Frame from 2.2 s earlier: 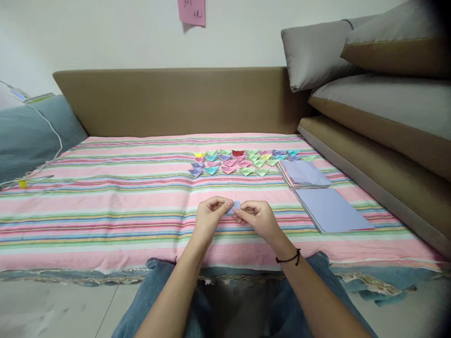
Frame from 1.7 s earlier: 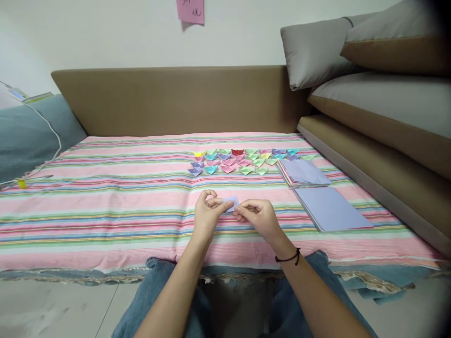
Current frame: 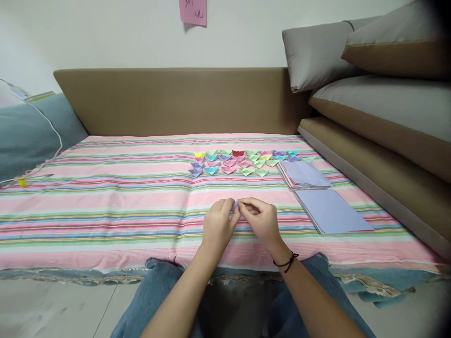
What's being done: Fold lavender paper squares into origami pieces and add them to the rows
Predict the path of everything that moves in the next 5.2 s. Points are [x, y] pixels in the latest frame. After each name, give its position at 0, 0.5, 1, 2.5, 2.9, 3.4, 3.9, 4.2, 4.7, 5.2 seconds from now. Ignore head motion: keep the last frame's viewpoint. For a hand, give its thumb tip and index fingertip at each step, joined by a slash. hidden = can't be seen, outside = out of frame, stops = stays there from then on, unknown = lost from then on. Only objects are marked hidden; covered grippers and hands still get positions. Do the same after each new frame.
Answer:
left hand: [236, 208]/[238, 207] [239, 208]/[241, 205] [238, 203]/[237, 200] [237, 204]/[228, 198] [237, 211]/[234, 202] [237, 206]/[238, 210] [238, 206]/[236, 204] [239, 203]/[236, 204] [237, 205]/[236, 199] [236, 199]/[237, 195]
right hand: [240, 204]/[237, 204] [241, 204]/[238, 205] [245, 200]/[244, 200] [240, 207]/[242, 203] [242, 210]/[240, 200] [243, 206]/[241, 208] [243, 206]/[243, 204] [244, 202]/[245, 203] [242, 204]/[241, 202] [244, 202]/[244, 198]

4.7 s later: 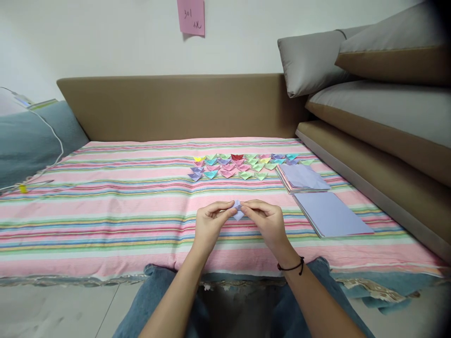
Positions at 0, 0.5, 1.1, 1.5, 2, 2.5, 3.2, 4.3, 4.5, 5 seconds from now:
right hand: [242, 209]/[240, 207] [243, 206]/[243, 202] [242, 212]/[242, 209] [239, 213]/[244, 206] [240, 208]/[238, 204] [245, 206]/[242, 202] [246, 207]/[243, 205] [249, 210]/[238, 211] [249, 212]/[236, 214] [241, 213]/[234, 214]

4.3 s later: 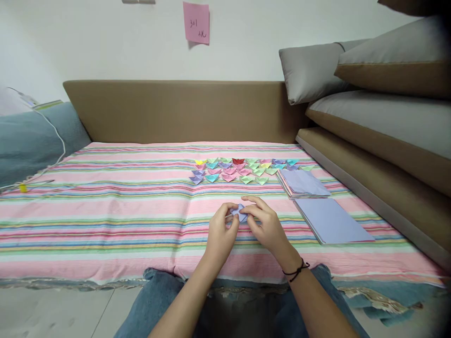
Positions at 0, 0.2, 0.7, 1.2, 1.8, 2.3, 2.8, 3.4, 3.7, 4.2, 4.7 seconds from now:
lavender origami paper piece: [240, 213] [239, 213] [239, 216] [243, 218] [241, 220] [245, 236] [243, 236] [247, 239] [248, 237] [249, 237] [243, 239]
left hand: [237, 215]/[240, 209] [237, 216]/[237, 209] [237, 218]/[239, 211] [238, 221]/[245, 213] [239, 223]/[245, 216] [236, 239]/[240, 240] [238, 237]/[243, 240] [241, 238]/[245, 242] [240, 239]/[244, 241] [243, 238]/[246, 239] [232, 237]/[239, 231]
right hand: [251, 215]/[239, 215] [250, 216]/[238, 218] [243, 217]/[235, 218] [244, 217]/[240, 217] [244, 221]/[237, 217] [243, 237]/[243, 241] [244, 234]/[239, 237] [256, 237]/[252, 240] [252, 242]/[245, 242] [250, 241]/[243, 241] [250, 236]/[245, 243]

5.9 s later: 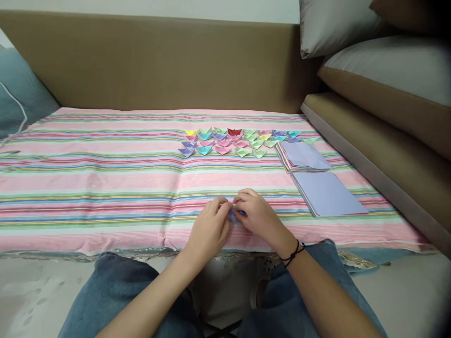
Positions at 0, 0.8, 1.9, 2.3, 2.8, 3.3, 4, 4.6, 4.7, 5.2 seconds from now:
lavender origami paper piece: [234, 215] [238, 211] [237, 212] [238, 212] [237, 212] [236, 199] [230, 200] [234, 202] [233, 202] [230, 196]
left hand: [226, 217]/[235, 209] [230, 212]/[232, 213] [229, 212]/[230, 213] [229, 213]/[231, 213] [229, 212]/[231, 213] [236, 214]/[233, 196] [241, 214]/[237, 202] [237, 211]/[235, 201] [236, 210]/[232, 205] [231, 200]/[226, 197]
right hand: [235, 210]/[234, 216] [238, 217]/[234, 217] [237, 211]/[235, 217] [238, 214]/[234, 218] [237, 212]/[234, 217] [241, 198]/[236, 204] [237, 205]/[235, 211] [240, 203]/[238, 211] [239, 205]/[237, 212] [242, 195]/[237, 200]

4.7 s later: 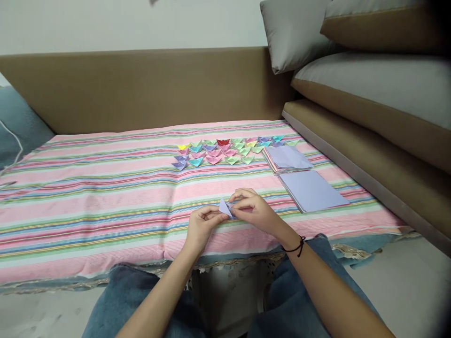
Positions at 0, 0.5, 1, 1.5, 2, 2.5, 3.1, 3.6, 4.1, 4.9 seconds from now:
left hand: [229, 216]/[226, 212] [224, 207]/[219, 205] [225, 210]/[221, 207] [222, 212]/[218, 210] [219, 215]/[222, 213] [222, 217]/[225, 211] [224, 209]/[217, 206] [225, 205]/[219, 201] [224, 205]/[217, 203] [221, 204]/[207, 197]
right hand: [231, 210]/[230, 217] [232, 201]/[229, 206] [230, 206]/[227, 211] [232, 216]/[227, 204] [237, 212]/[231, 215] [239, 212]/[233, 216] [234, 204]/[230, 196] [227, 207]/[236, 190] [229, 205]/[242, 190] [229, 203]/[238, 192]

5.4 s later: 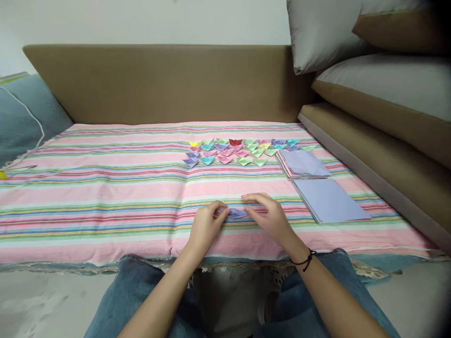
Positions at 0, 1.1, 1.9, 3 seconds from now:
lavender origami paper piece: [237, 213] [235, 215] [235, 214] [229, 218]
left hand: [230, 210]/[231, 210] [233, 221]/[233, 215] [233, 219]/[233, 214] [231, 225]/[235, 216]
right hand: [247, 208]/[242, 202] [242, 215]/[237, 204] [239, 218]/[232, 209] [234, 215]/[229, 220]

